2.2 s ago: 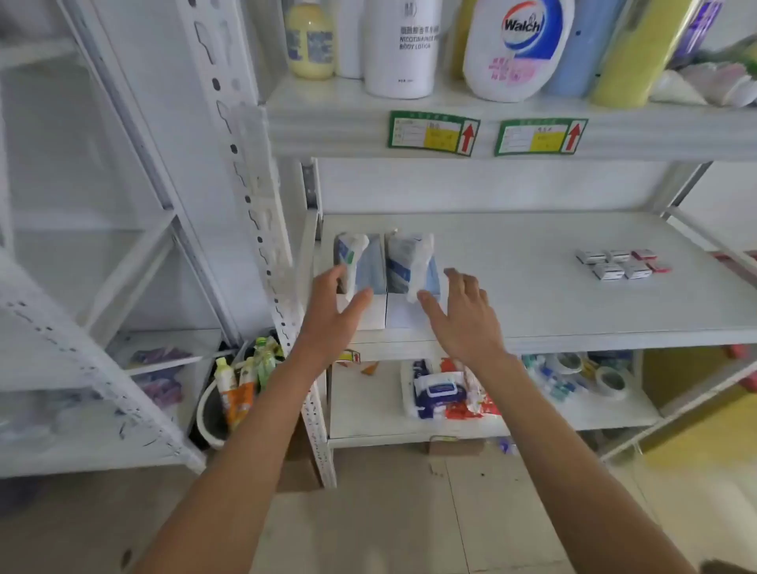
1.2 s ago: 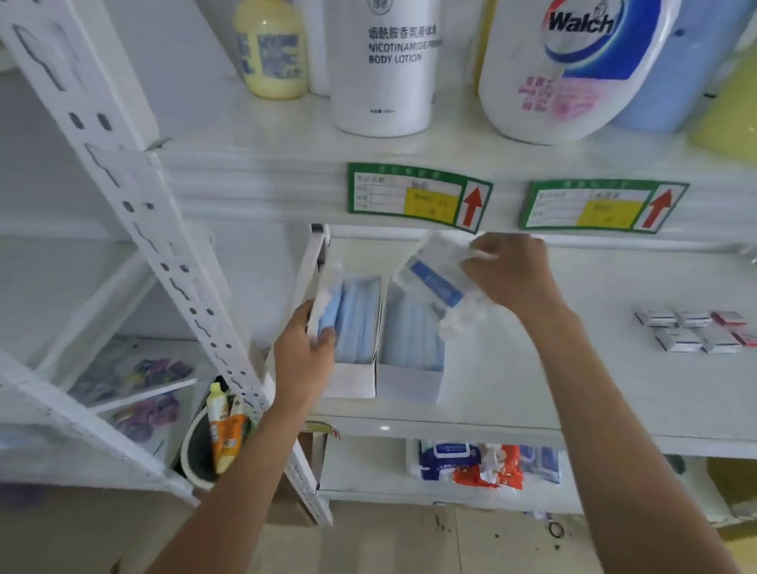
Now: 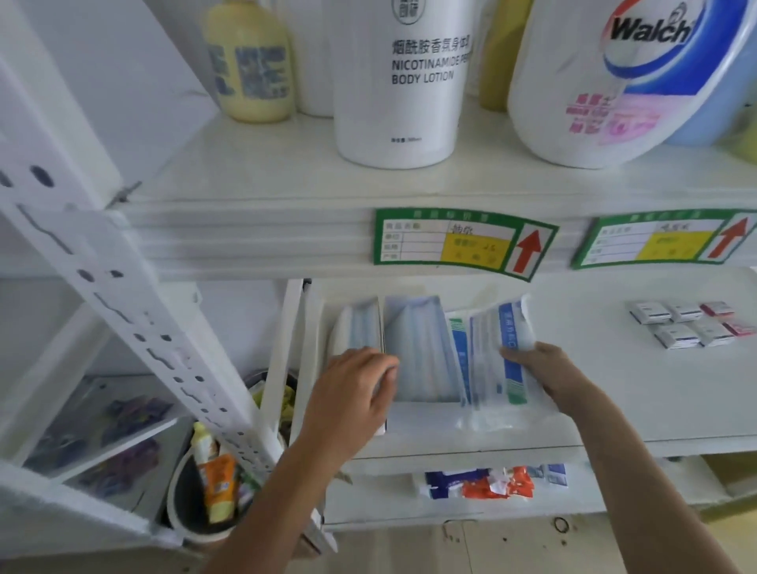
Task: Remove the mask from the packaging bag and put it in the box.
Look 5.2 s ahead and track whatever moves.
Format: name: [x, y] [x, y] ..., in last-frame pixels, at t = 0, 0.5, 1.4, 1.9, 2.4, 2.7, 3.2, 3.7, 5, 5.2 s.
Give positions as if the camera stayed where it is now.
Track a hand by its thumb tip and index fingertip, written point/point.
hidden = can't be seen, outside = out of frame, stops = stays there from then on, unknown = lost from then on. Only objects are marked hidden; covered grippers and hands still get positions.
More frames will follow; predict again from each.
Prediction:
wrapped white mask: hidden hidden [319, 330] [316, 323] [294, 326] [308, 326] [391, 312] [386, 319] hidden hidden
wrapped white mask: hidden hidden hidden hidden hidden hidden hidden hidden [363, 333] [403, 337]
stack of wrapped blue masks: [423, 352] [423, 352] [423, 352] [423, 352] [423, 352] [423, 352] [423, 313] [422, 327] [426, 326] [439, 333]
left hand: [391, 372]/[397, 366] [339, 382]/[337, 381] [310, 368]/[318, 340] [308, 362]/[317, 340] [301, 374]/[266, 317] [300, 349]/[281, 299] [409, 354]/[398, 315] [404, 369]/[389, 337] [350, 342]/[344, 294] [384, 350]/[380, 301]
right hand: [501, 355]/[504, 356] [442, 336]/[438, 325] [415, 366]/[414, 341] [413, 366]/[408, 360] [424, 376]/[418, 359] [422, 369]/[416, 347] [416, 362]/[408, 327] [416, 386]/[395, 368] [411, 374]/[400, 354] [419, 379]/[407, 366]

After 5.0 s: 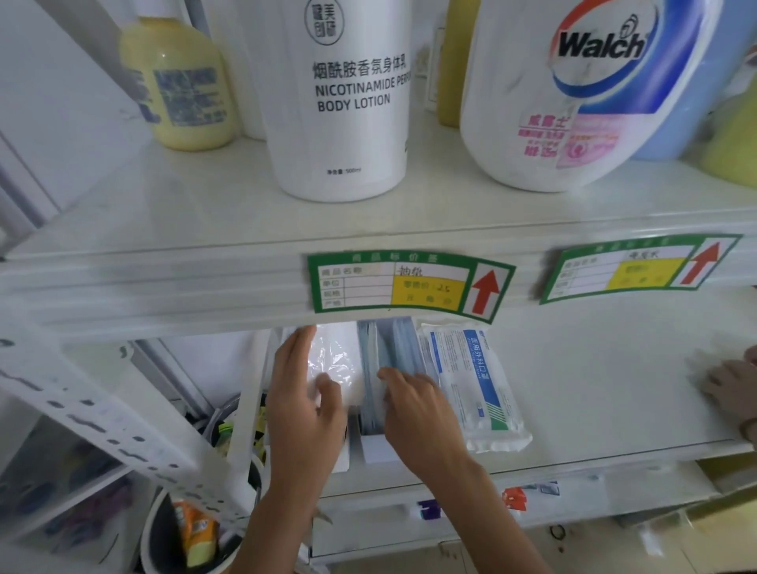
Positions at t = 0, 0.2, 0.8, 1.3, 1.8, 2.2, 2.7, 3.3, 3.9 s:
wrapped white mask: [332, 365] [377, 365] [369, 360] [389, 329] [390, 339] hidden hidden hidden hidden
stack of wrapped blue masks: [403, 348] [417, 355] [407, 351] [410, 344] [405, 346] [405, 346] [394, 356] [400, 369] [406, 367]
left hand: [319, 375]/[310, 324] [357, 380]/[351, 328] [352, 375]/[354, 378] [396, 365]/[397, 363] [421, 384]/[397, 344] [396, 396]/[394, 364] [399, 381]/[383, 396] [380, 380]/[376, 392] [379, 377]/[382, 384]
right hand: [389, 402]/[376, 380] [398, 406]/[385, 392] [388, 397]/[403, 396] [412, 403]/[403, 385] [412, 409]/[426, 365] [419, 393]/[416, 396] [414, 392]/[415, 404] [422, 380]/[417, 401] [410, 378]/[424, 407]

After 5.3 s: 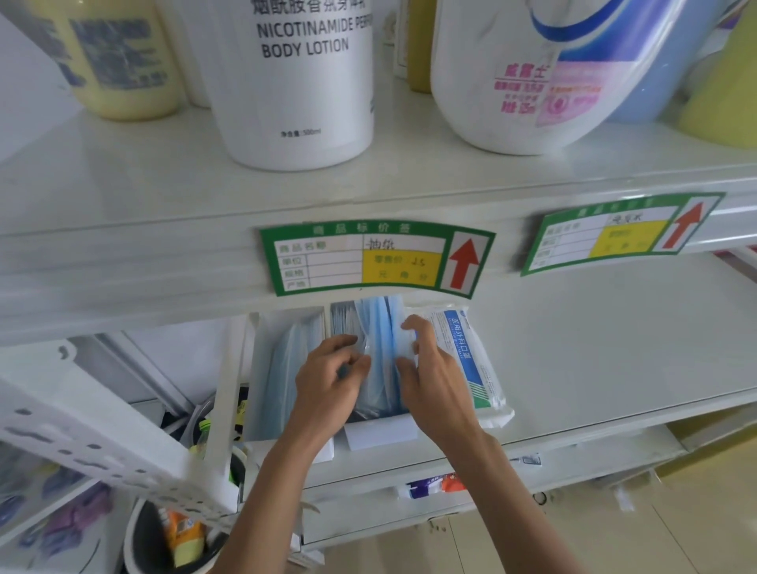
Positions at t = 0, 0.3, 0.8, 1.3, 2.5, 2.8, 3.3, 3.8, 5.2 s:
stack of wrapped blue masks: [383, 353] [385, 341] [388, 347] [390, 344] [393, 350] [393, 349] [392, 345] [392, 328] [380, 329]
left hand: [368, 355]/[371, 369] [365, 363]/[371, 376] [371, 374]/[370, 357] [368, 376]/[363, 370] [364, 359]/[352, 380] [364, 358]/[360, 379] [372, 378]/[377, 363] [379, 381]/[365, 365] [356, 377]/[352, 361]
right hand: [405, 356]/[402, 327] [382, 357]/[393, 370] [416, 362]/[401, 353] [399, 365]/[405, 389] [411, 357]/[421, 379] [413, 356]/[414, 360] [409, 353]/[393, 305] [375, 371]/[390, 352] [383, 371]/[386, 351]

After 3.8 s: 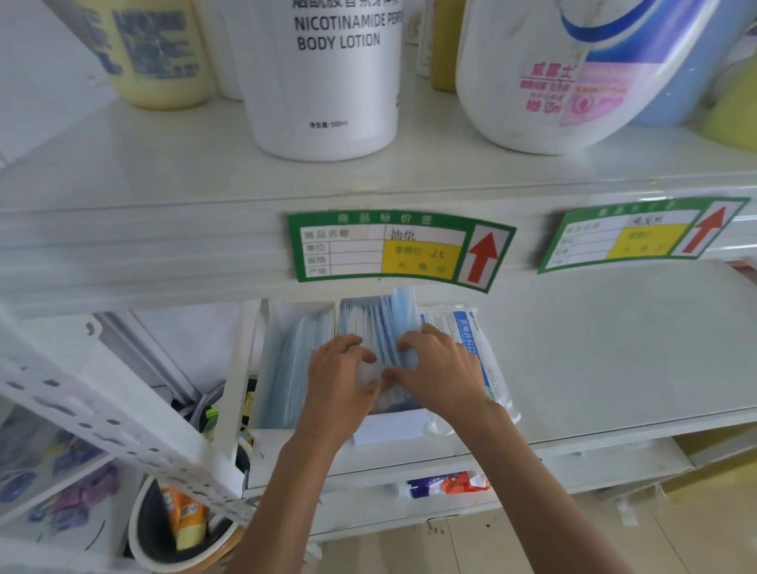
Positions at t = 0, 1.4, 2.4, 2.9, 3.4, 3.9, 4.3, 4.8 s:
stack of wrapped blue masks: [401, 325] [390, 325] [292, 349] [330, 349] [340, 365] [330, 372] [250, 375] [277, 344]
left hand: [386, 378]/[373, 361] [364, 372]/[361, 356] [280, 381]/[265, 348] [341, 372]/[311, 335] [355, 406]/[322, 364] [320, 413]/[319, 404] [248, 410]/[228, 398] [265, 382]/[260, 354]
right hand: [382, 367]/[398, 350] [390, 367]/[394, 348] [295, 347]/[298, 341] [340, 336]/[340, 329] [360, 338]/[344, 339] [351, 347]/[347, 341] [310, 345]/[322, 336] [294, 405]/[290, 382]

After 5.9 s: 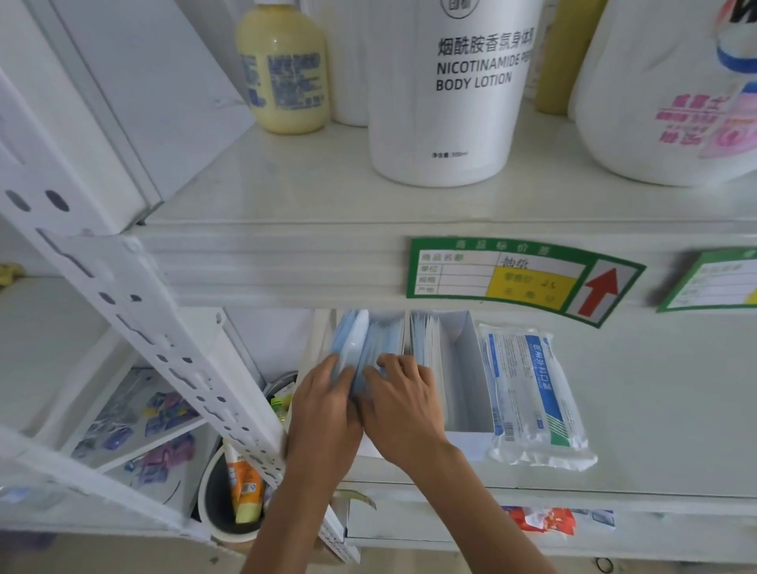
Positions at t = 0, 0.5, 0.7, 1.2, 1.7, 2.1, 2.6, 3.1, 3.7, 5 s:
wrapped white mask: hidden hidden hidden hidden hidden hidden hidden [381, 365] [398, 365] [431, 365]
left hand: [344, 401]/[346, 373] [355, 395]/[357, 359] [344, 391]/[351, 361] [350, 384]/[350, 376] [339, 396]/[346, 374] [347, 392]/[349, 372] [345, 389]/[349, 372] [345, 407]/[352, 367] [354, 385]/[353, 353] [365, 372]/[357, 355]
right hand: [361, 388]/[365, 379] [362, 388]/[377, 375] [361, 384]/[375, 367] [365, 378]/[381, 374] [362, 386]/[377, 388] [361, 379]/[364, 369] [350, 372]/[366, 346] [391, 370]/[382, 338] [417, 369]/[415, 339] [455, 369]/[459, 338]

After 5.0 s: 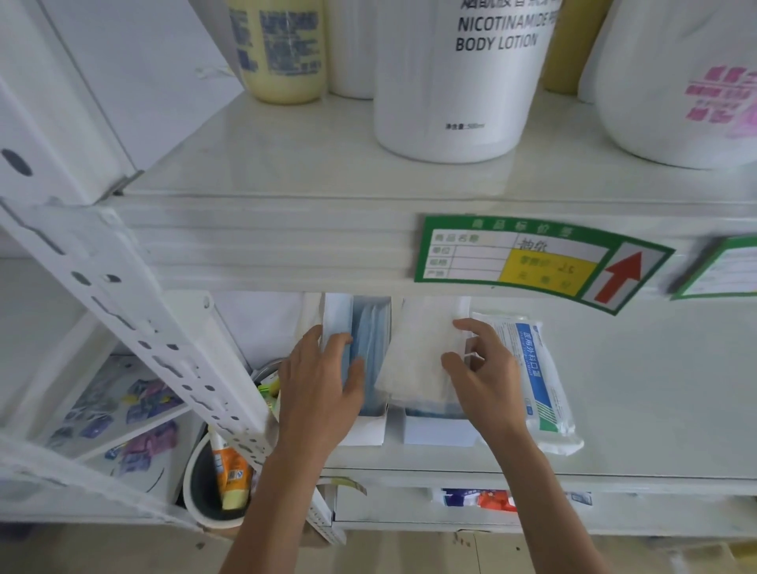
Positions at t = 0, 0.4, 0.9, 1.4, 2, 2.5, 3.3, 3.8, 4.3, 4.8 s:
stack of wrapped blue masks: [338, 323] [337, 319] [335, 353] stops
wrapped white mask: [425, 353] [448, 351] [533, 350] [537, 355] [452, 365] [438, 332] stops
left hand: [357, 360]/[349, 343] [344, 362]/[345, 349] [463, 398]/[472, 364] [443, 388]/[433, 389] [418, 390]/[418, 379] [421, 393]/[423, 382] [414, 392]/[414, 386] [419, 403]/[421, 389] [411, 399]/[416, 392] [412, 398]/[418, 390]
right hand: [448, 357]/[453, 325] [472, 355]/[482, 321] [567, 351]/[588, 324] [571, 350]/[587, 318] [474, 342]/[473, 320] [435, 360]/[429, 335] [431, 382]/[417, 357] [417, 362]/[420, 374] [452, 376]/[444, 345] [432, 366]/[437, 351]

